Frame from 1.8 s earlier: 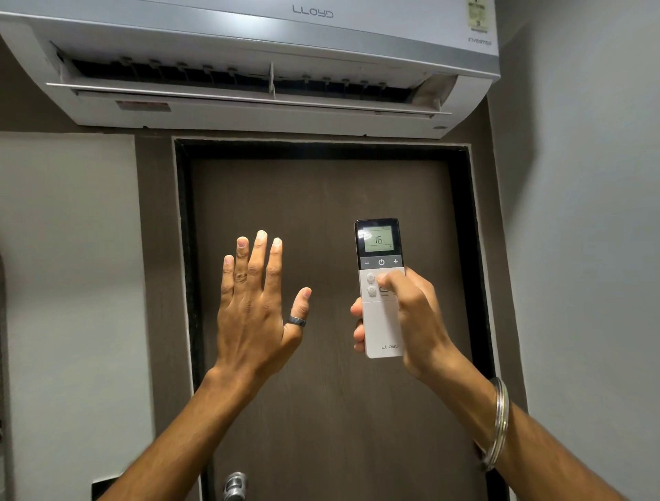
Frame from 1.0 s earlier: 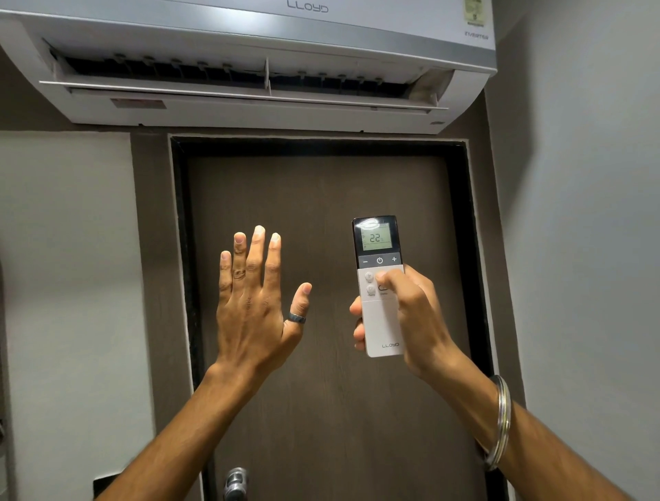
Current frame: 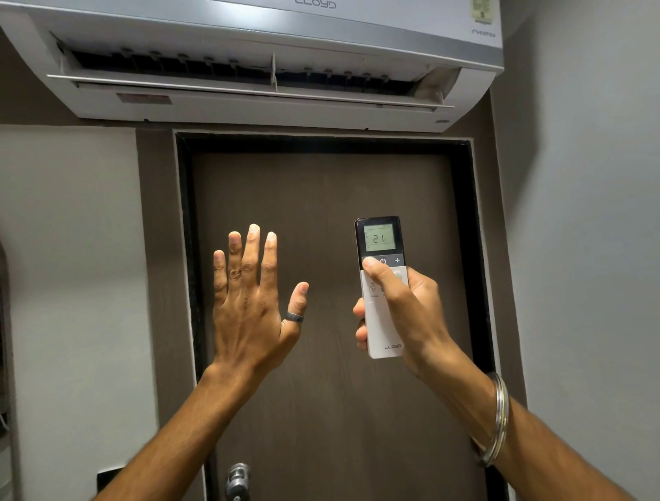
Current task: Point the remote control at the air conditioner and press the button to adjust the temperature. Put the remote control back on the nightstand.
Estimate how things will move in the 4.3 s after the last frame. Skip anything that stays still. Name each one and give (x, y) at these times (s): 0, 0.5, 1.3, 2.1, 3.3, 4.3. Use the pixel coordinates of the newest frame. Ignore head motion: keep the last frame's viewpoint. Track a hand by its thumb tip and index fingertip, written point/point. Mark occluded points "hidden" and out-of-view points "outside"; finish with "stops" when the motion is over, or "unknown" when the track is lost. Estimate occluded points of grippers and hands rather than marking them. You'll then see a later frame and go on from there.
white and black air conditioner remote: (384, 287) (383, 285) (385, 286) (382, 288) outside outside
left hand: (300, 280)/(264, 232) (298, 280)/(262, 232) (302, 278)/(266, 230) (303, 288)/(270, 241) outside outside
right hand: (366, 258)/(369, 280) (364, 255)/(368, 278) (366, 258)/(370, 279) (363, 262)/(367, 283) outside outside

